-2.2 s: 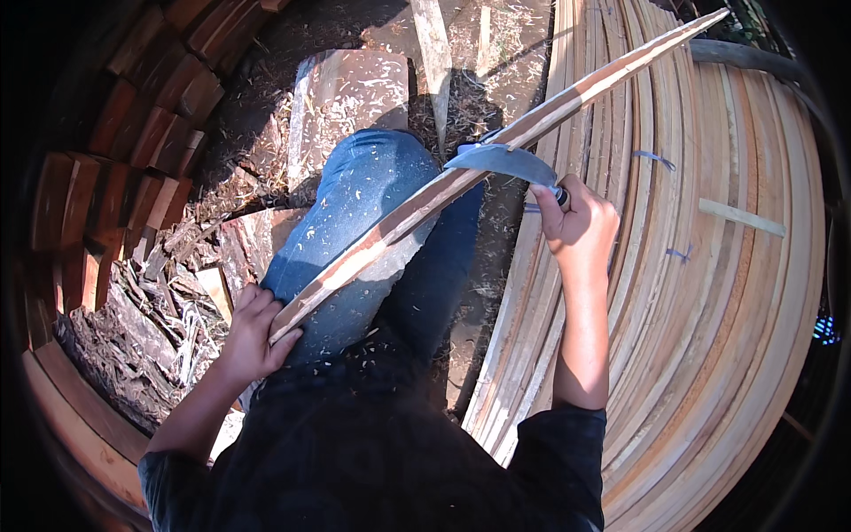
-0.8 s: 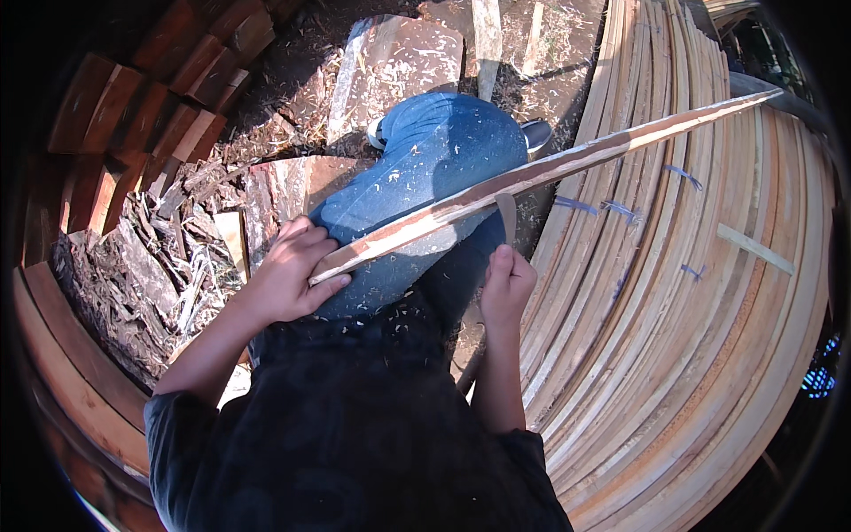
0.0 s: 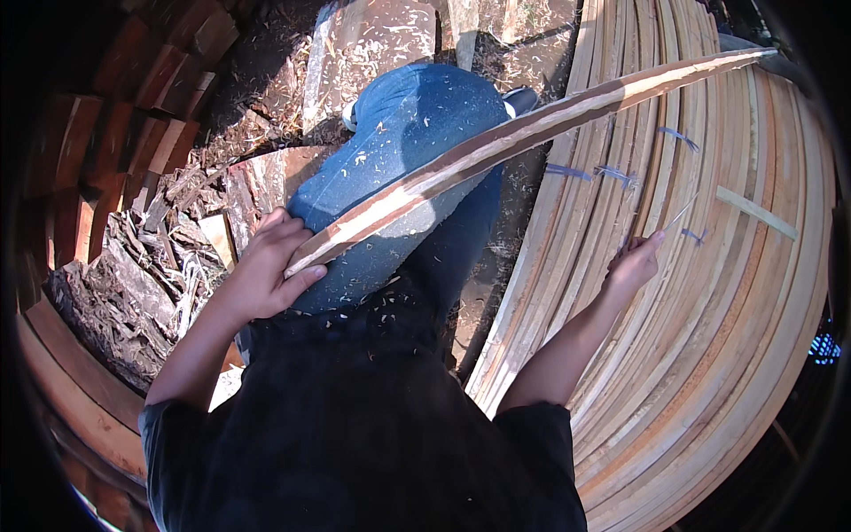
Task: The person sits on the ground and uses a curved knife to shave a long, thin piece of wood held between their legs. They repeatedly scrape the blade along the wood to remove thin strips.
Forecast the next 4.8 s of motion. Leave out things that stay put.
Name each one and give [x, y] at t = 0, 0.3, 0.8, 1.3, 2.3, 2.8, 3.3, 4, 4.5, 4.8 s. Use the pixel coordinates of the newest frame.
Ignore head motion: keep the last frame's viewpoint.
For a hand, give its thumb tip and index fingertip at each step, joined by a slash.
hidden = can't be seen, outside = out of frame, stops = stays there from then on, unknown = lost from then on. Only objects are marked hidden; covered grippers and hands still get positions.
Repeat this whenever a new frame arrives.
long thin wooden strip: [495, 144] [471, 151] [492, 142] [461, 151] [492, 155] [487, 157] [473, 166] [491, 146] [500, 128] [499, 122]
curved knife with wooden handle: [678, 217] [515, 162] [678, 218] [526, 154] [525, 184] [543, 169] [508, 158] [553, 154] [614, 180] [655, 120]
left hand: [321, 271]/[313, 249] [322, 272]/[314, 249] [324, 266]/[313, 244] [323, 271]/[312, 249] [330, 268]/[318, 243] [330, 264]/[318, 241] [341, 255]/[328, 234] [339, 254]/[324, 234] stops
right hand: [658, 228]/[630, 249] [511, 193]/[517, 210] [661, 219]/[633, 240] [533, 170]/[548, 194] [522, 213]/[533, 226] [543, 181]/[563, 207] [512, 175]/[526, 199] [548, 170]/[568, 188] [608, 200]/[595, 220] [643, 153]/[622, 183]

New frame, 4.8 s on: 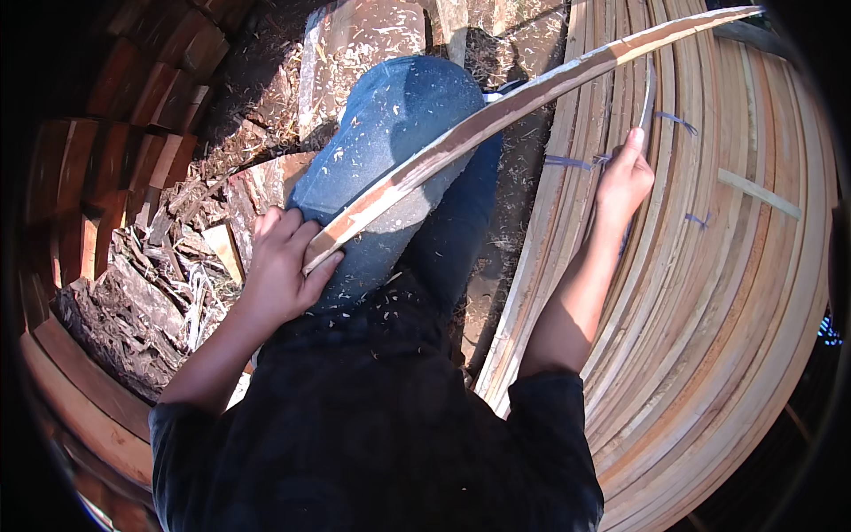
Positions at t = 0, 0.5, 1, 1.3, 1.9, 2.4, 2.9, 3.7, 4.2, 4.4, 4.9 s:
long thin wooden strip: [488, 120] [471, 123] [496, 120] [493, 130] [517, 149] [567, 171] [557, 140] [597, 194] [578, 231] [559, 243] [539, 252]
curved knife with wooden handle: [648, 106] [532, 121] [676, 228] [504, 239] [506, 187] [564, 209] [592, 260] [616, 305] [575, 277] [569, 286] [592, 276]
left hand: [333, 256]/[320, 236] [328, 258]/[313, 241] [337, 258]/[321, 242] [337, 258]/[319, 239] [356, 250]/[340, 228] [378, 243]/[363, 225] [364, 232]/[350, 216] [393, 229]/[384, 210] [387, 246]/[382, 214] [390, 255]/[380, 228] [392, 252]/[381, 225]
right hand: [637, 141]/[619, 172] [534, 144]/[552, 163] [664, 237]/[638, 253] [500, 257]/[475, 278] [507, 223]/[509, 247] [561, 221]/[570, 249] [593, 283]/[578, 298] [585, 313]/[588, 316] [548, 309]/[551, 294] [546, 330]/[552, 315] [555, 321]/[557, 295]

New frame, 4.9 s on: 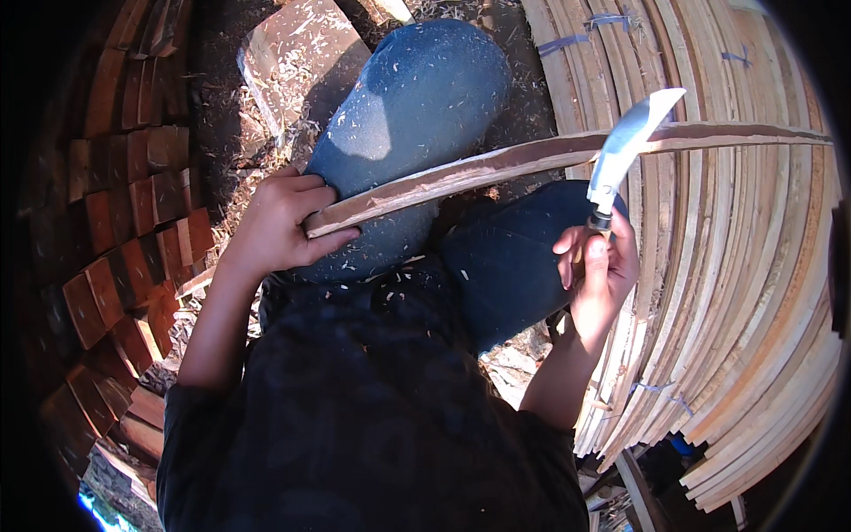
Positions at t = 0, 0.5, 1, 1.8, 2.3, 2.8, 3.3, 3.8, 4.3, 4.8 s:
long thin wooden strip: [532, 157] [524, 144] [522, 146] [527, 149] [521, 145] [523, 151] [526, 152] [521, 153] [521, 152] [503, 156]
curved knife with wooden handle: [614, 162] [639, 195] [617, 172] [581, 179] [547, 171] [549, 172] [593, 163] [653, 176] [621, 165] [525, 182]
right hand: [580, 244]/[578, 204] [597, 267]/[613, 232] [610, 257]/[618, 214] [603, 259]/[606, 222] [568, 250]/[572, 212] [575, 254]/[579, 214] [582, 251]/[585, 214] [602, 244]/[608, 209] [587, 249]/[601, 216] [567, 257]/[550, 229]

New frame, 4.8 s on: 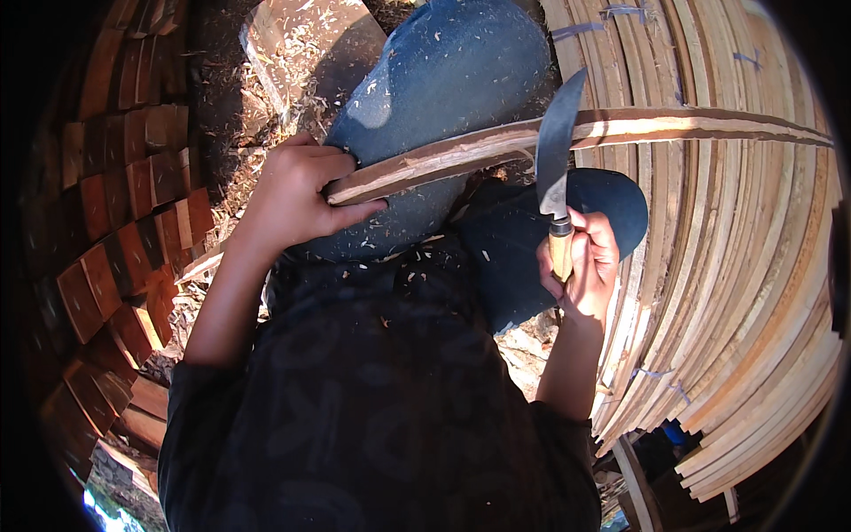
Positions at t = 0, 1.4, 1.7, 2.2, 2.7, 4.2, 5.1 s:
curved knife with wooden handle: [553, 162] [646, 156] [693, 169] [615, 153] [608, 150] [609, 151] [638, 163]
right hand: [593, 239]/[576, 210] [632, 233]/[635, 206] [645, 229]/[651, 198] [609, 236]/[611, 204] [615, 239]/[611, 209] [630, 232]/[630, 201] [643, 243]/[643, 212]

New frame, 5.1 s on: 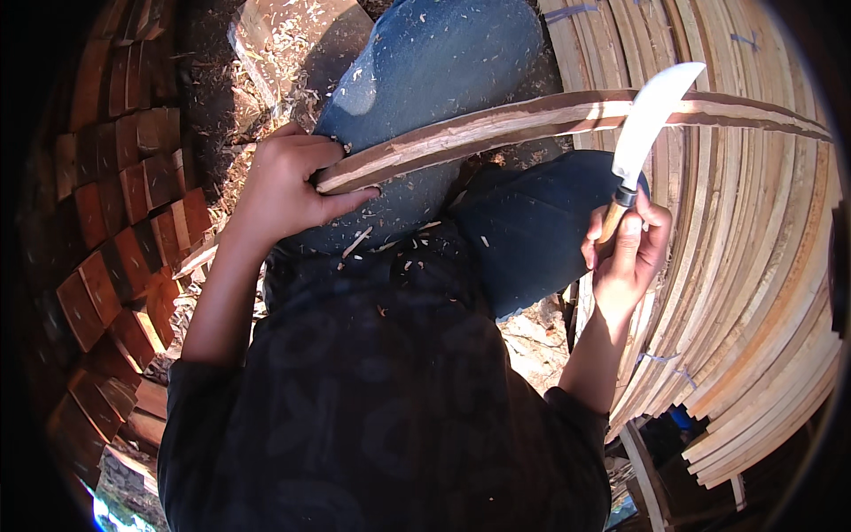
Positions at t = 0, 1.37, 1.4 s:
curved knife with wooden handle: [637, 140] [661, 145] [661, 146]

